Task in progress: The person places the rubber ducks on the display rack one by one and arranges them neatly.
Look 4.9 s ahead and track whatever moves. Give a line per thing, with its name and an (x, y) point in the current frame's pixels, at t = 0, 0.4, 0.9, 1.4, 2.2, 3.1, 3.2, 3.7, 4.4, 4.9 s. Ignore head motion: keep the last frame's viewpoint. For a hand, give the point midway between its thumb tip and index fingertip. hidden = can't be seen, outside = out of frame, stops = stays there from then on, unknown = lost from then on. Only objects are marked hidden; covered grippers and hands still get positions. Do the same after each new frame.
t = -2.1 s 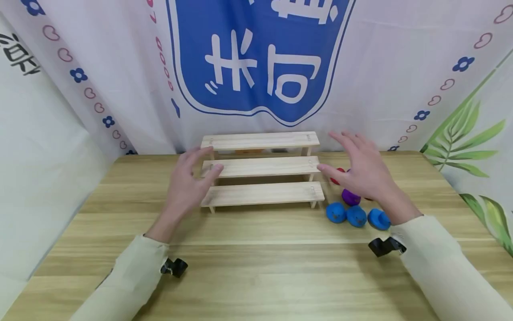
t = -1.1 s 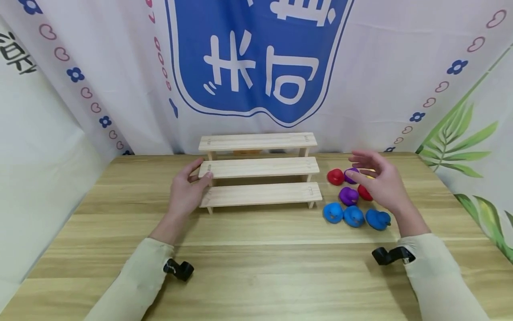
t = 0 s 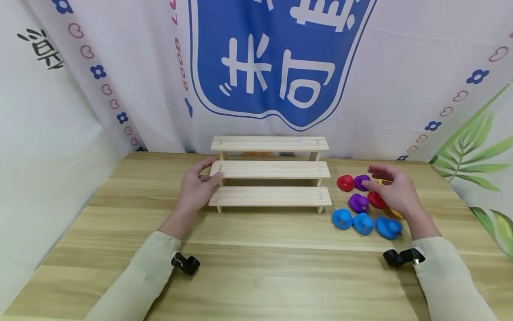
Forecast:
purple rubber duck: (362, 183) (362, 183) (362, 183) (362, 182) (364, 179) (359, 168) (358, 167) (352, 167) (329, 157) (307, 145)
right hand: (359, 172) (356, 176) (357, 178) (355, 178) (357, 175) (351, 165) (350, 165) (345, 165) (322, 155) (299, 144)

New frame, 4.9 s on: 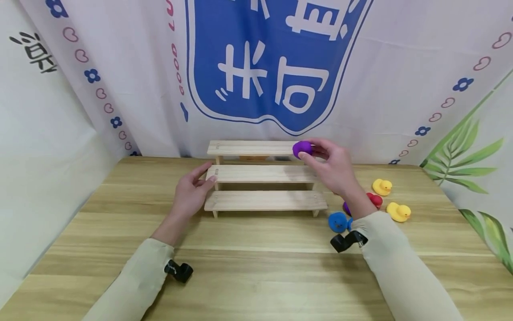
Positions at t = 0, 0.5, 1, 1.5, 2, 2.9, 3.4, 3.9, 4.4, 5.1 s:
purple rubber duck: (302, 149) (280, 144) (262, 142) (251, 142) (241, 143) (238, 143) stops
right hand: (294, 148) (271, 142) (253, 140) (242, 139) (232, 140) (228, 140) (227, 141) (228, 141) (238, 141) (267, 146)

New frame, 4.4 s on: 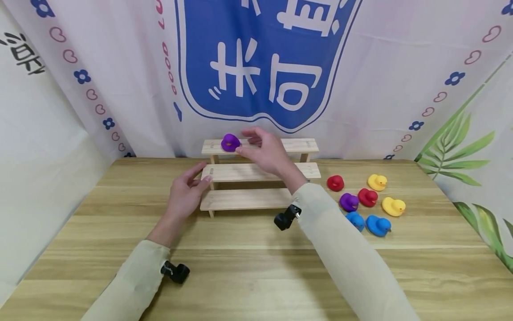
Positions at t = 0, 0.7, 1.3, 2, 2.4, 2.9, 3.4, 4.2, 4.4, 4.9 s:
right hand: (232, 140) (261, 145) (296, 149) (324, 157) (329, 162) (327, 170) (326, 175) (325, 181) (325, 180) (325, 174)

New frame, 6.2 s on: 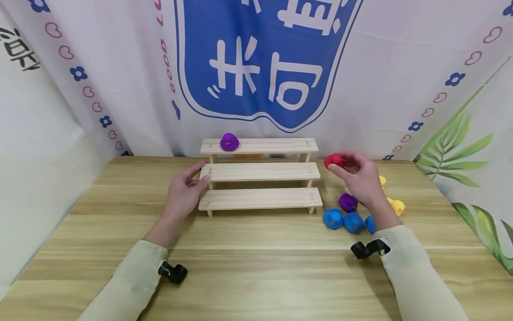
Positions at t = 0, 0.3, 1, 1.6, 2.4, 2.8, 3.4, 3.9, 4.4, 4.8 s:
red rubber duck: (333, 161) (334, 157) (316, 148) (298, 142) (278, 139) (272, 140) (268, 141) stops
right hand: (326, 159) (326, 154) (308, 146) (290, 140) (269, 137) (262, 139) (258, 139) (260, 138) (274, 139) (294, 140)

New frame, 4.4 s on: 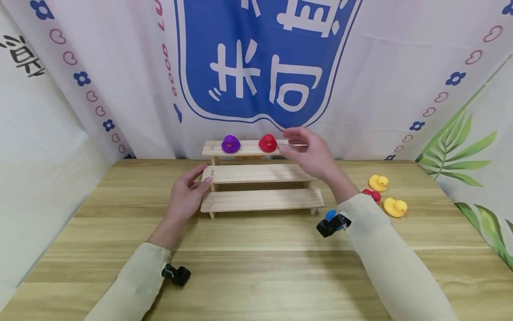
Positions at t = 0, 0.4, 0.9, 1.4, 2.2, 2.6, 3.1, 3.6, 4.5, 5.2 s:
right hand: (275, 141) (295, 141) (326, 149) (355, 156) (374, 167) (377, 169) (376, 174) stops

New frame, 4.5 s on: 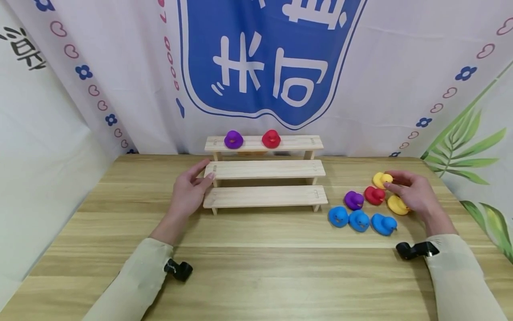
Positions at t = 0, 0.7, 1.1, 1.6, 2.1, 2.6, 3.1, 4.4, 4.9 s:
yellow rubber duck: (382, 180) (385, 178) (386, 173) (379, 167) (367, 165) (350, 159) (337, 146) (307, 138) (306, 138)
right hand: (377, 176) (379, 174) (380, 168) (373, 163) (360, 159) (343, 152) (330, 142) (301, 133) (299, 133)

